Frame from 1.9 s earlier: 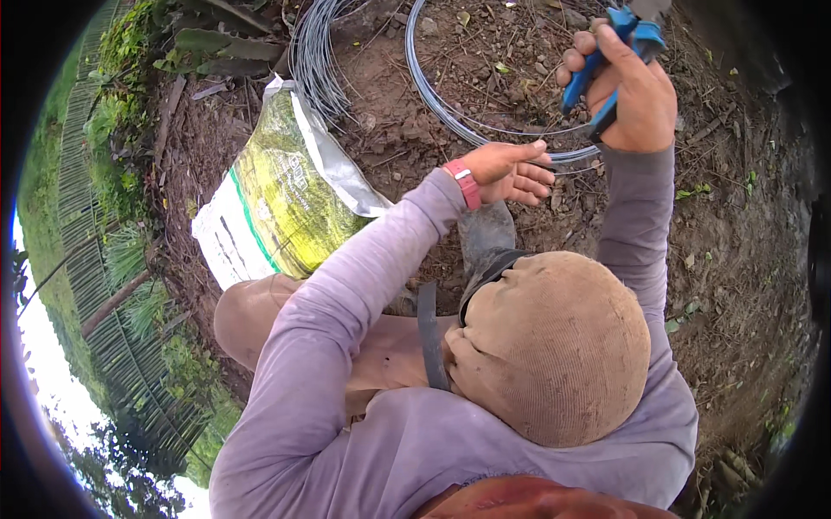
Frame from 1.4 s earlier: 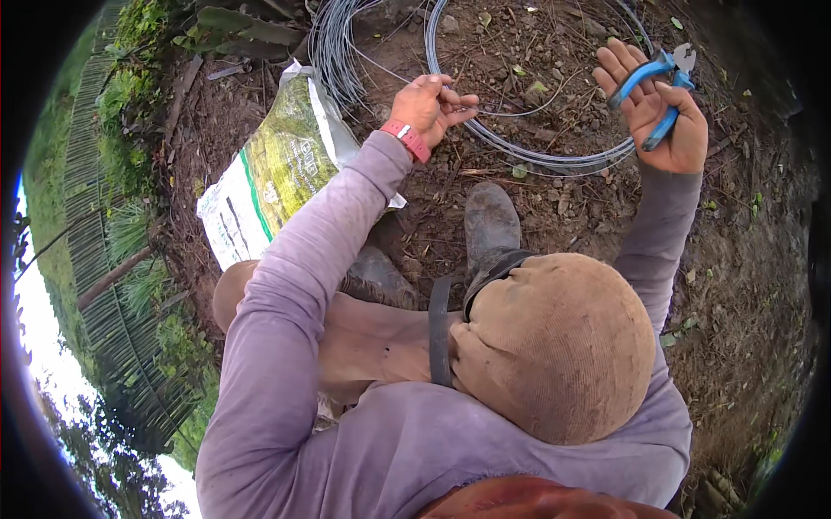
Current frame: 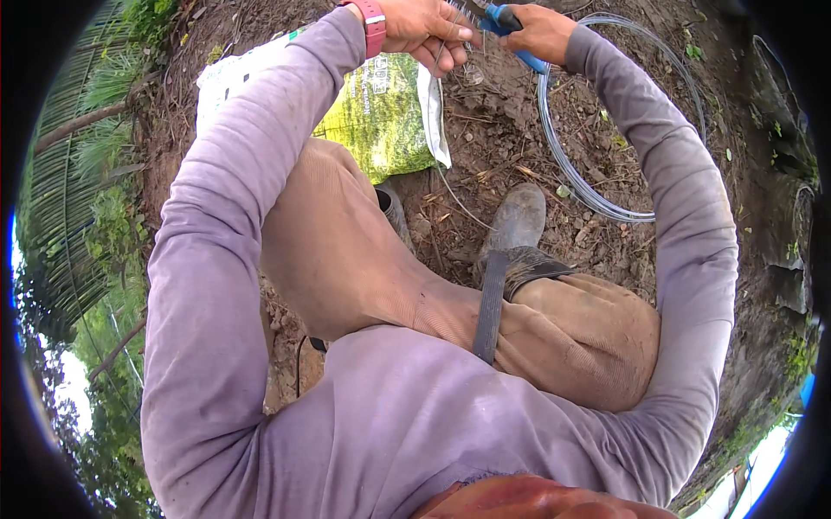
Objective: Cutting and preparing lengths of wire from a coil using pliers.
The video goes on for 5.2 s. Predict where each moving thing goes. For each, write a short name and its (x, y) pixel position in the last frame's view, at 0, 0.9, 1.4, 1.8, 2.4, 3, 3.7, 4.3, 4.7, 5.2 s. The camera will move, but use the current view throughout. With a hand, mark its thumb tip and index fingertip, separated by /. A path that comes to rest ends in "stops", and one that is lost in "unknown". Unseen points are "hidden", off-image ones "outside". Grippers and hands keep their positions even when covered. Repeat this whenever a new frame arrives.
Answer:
blue-handled pliers: (500, 22) (528, 22) (536, 26) (594, 38) (557, 82) (566, 131) (622, 33) (624, 27) (620, 24) (612, 25)
length of steel wire: (448, 58) (464, 66) (464, 46) outside hidden hidden hidden hidden hidden hidden
length of steel wire: hidden hidden hidden hidden outside outside (514, 8) (509, 33) stops
left hand: (488, 48)/(486, 59) (475, 57)/(484, 60) (465, 51)/(474, 57) outside outside outside (515, 14)/(525, 15) (517, 38)/(529, 38) (511, 37)/(526, 39) (506, 43)/(521, 44)
right hand: (526, 58)/(522, 52) (555, 65)/(558, 61) (537, 40)/(551, 29) (591, 53)/(606, 45) (571, 102)/(575, 87) (585, 158)/(566, 149) (628, 61)/(629, 51) (632, 59)/(634, 59) (622, 55)/(625, 52) (615, 63)/(618, 65)

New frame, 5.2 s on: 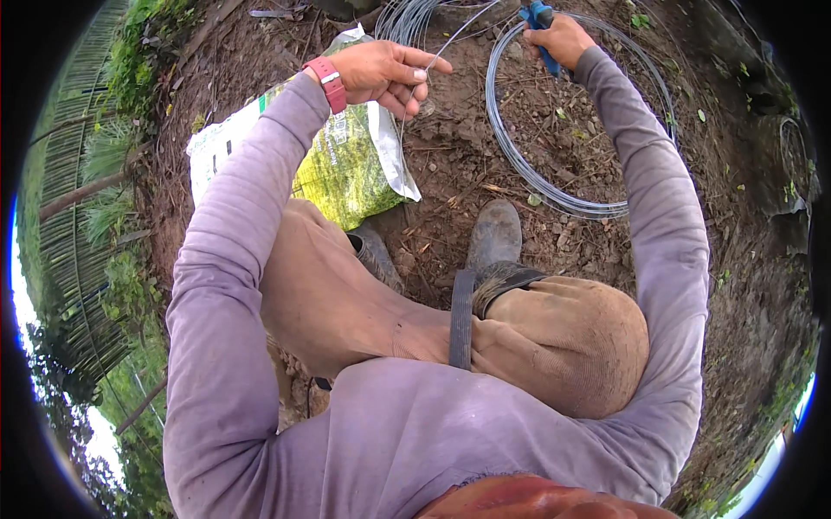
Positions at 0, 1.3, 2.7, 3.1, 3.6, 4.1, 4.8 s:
blue-handled pliers: (538, 19) (509, 63) (600, 27) (586, 24) (592, 33) (598, 32) (544, 69)
length of steel wire: hidden (501, 14) (417, 39) (432, 45) (441, 49) (438, 46) hidden
left hand: (426, 73)/(446, 69) outside/(540, 9) (415, 41)/(430, 44) (425, 56)/(440, 56) (434, 61)/(447, 62) (428, 60)/(435, 62) outside/(552, 6)
right hand: (551, 57)/(555, 58) (517, 79)/(524, 65) (600, 44)/(601, 50) (591, 46)/(592, 51) (576, 27)/(570, 35) (589, 35)/(603, 42) (545, 86)/(553, 69)

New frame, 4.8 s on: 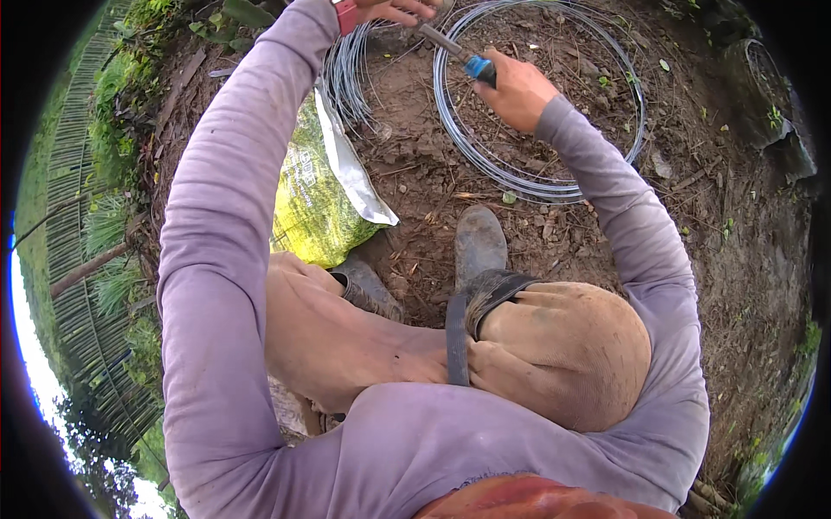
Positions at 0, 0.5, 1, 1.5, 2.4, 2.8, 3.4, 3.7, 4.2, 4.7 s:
blue-handled pliers: (475, 65) (448, 129) (469, 135) (456, 85) (519, 32) (525, 38) (541, 30) (558, 38) (624, 31) (696, 66)
length of steel wire: hidden hidden hidden (320, 68) (349, 82) (356, 79) (353, 66) (327, 31) hidden hidden
length of steel wire: hidden hidden hidden hidden hidden hidden hidden hidden (535, 138) (504, 120)
left hand: outside (426, 15)/(427, 5) (400, 57)/(427, 18) (313, 76)/(330, 66) (346, 96)/(362, 89) (350, 96)/(364, 90) (348, 86)/(363, 82) (320, 34)/(323, 29) (538, 144)/(531, 171) (467, 88)/(472, 89)
right hand: (480, 81)/(486, 62) (460, 150)/(453, 141) (467, 149)/(474, 146) (459, 108)/(444, 103) (500, 32)/(503, 44) (512, 31)/(505, 44) (519, 38)/(524, 52) (538, 41)/(546, 56) (646, 27)/(627, 29) (694, 47)/(667, 22)

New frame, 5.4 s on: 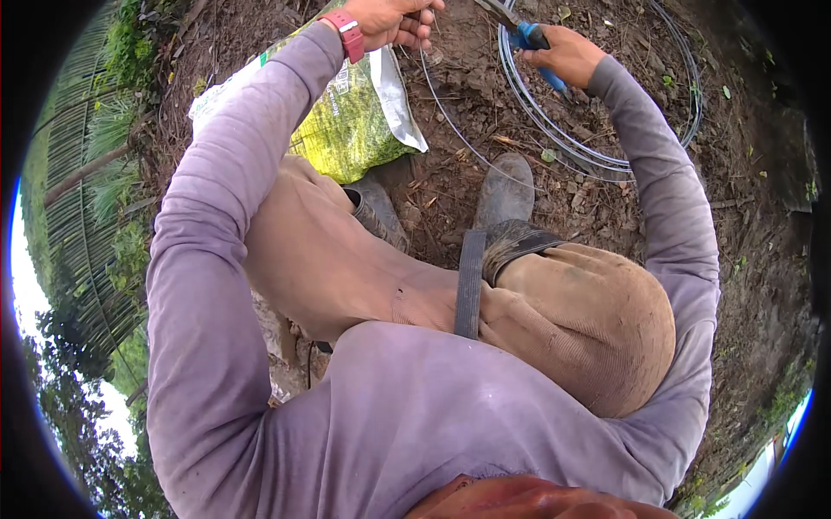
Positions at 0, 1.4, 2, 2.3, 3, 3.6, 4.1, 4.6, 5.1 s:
blue-handled pliers: (526, 36) (522, 12) (518, 62) (491, 81) outside outside outside outside outside
length of steel wire: (425, 62) (394, 5) hidden hidden hidden hidden hidden hidden hidden
left hand: (454, 13)/(462, 24) outside outside outside outside outside (449, 3)/(459, 1) (452, 5)/(464, 9) outside
right hand: (524, 51)/(533, 42) (527, 20)/(537, 14) (530, 80)/(538, 65) (508, 102)/(502, 86) outside outside outside outside outside/(607, 9)

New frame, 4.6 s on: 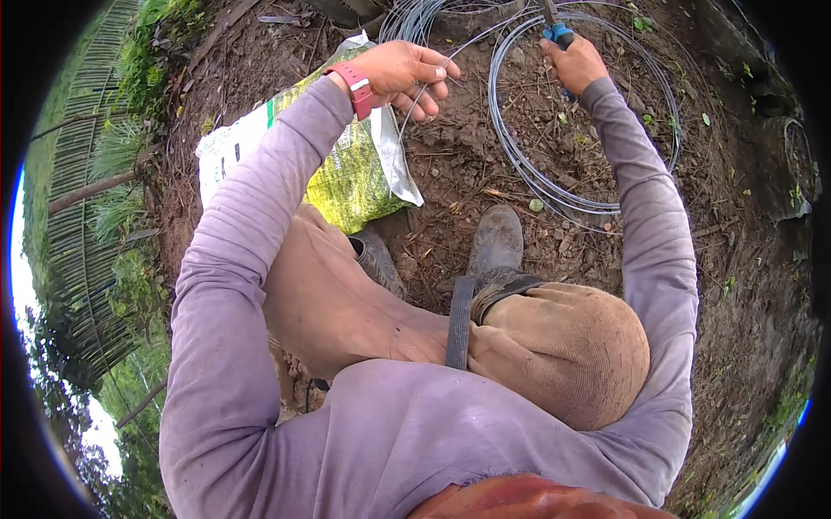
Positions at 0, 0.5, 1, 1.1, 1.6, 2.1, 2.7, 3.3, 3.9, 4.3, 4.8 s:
blue-handled pliers: (556, 32) (589, 46) (535, 81) (513, 103) (457, 160) (514, 82) (553, 53) (603, 35) (624, 44) stops
length of steel wire: (449, 58) (421, 35) hidden hidden hidden hidden hidden hidden hidden hidden hidden
length of steel wire: hidden hidden outside (501, 17) (458, 15) (432, 3) (413, 13) (426, 20) (441, 20) (443, 12) (447, 13)
left hand: (445, 70)/(456, 71) (409, 28)/(417, 29) outside (503, 2)/(506, 21) (444, 30)/(461, 29) (408, 9)/(429, 7) (403, 15)/(417, 13) (416, 19)/(430, 17) (424, 29)/(437, 30) (425, 24)/(443, 28) (431, 22)/(448, 28)
right hand: (541, 39)/(552, 44) (577, 49)/(587, 58) (533, 95)/(541, 81) (509, 114)/(513, 96) (456, 172)/(453, 170) (507, 100)/(484, 70) (548, 77)/(543, 53) (583, 47)/(596, 35) (607, 40)/(613, 33) (602, 43)/(606, 35) (603, 57)/(602, 39)

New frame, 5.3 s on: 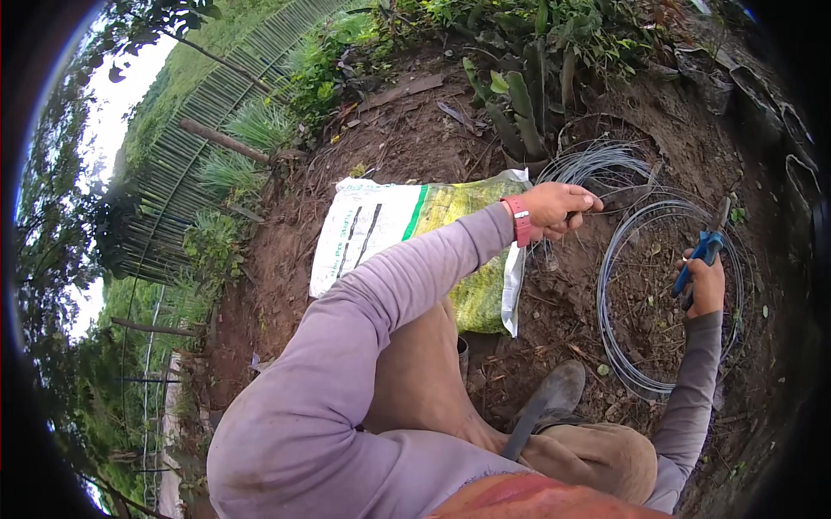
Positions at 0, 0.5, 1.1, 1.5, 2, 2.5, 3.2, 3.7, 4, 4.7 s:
blue-handled pliers: (705, 248) (706, 246) (701, 240) (701, 236) (703, 240) (720, 243) (671, 253) (652, 273) (694, 271) (727, 322)
length of steel wire: (602, 196) (606, 190) (598, 192) (602, 211) (600, 217) (580, 192) hidden hidden hidden hidden
length of steel wire: hidden hidden hidden hidden hidden hidden (728, 235) (668, 184) (659, 188) (667, 211)
left hand: (590, 198)/(599, 208) (592, 192)/(602, 203) (589, 185)/(601, 196) (591, 207)/(600, 218) (593, 216)/(599, 226) (575, 191)/(578, 197) (729, 249)/(722, 245) (683, 193)/(685, 199) (654, 184)/(656, 194) (662, 205)/(661, 208)
right hand: (691, 258)/(692, 244) (694, 262)/(696, 237) (689, 257)/(692, 241) (688, 242)/(690, 236) (691, 249)/(693, 246) (711, 249)/(723, 251) (665, 272)/(675, 262) (648, 295)/(652, 287) (682, 284)/(676, 273) (720, 316)/(718, 316)

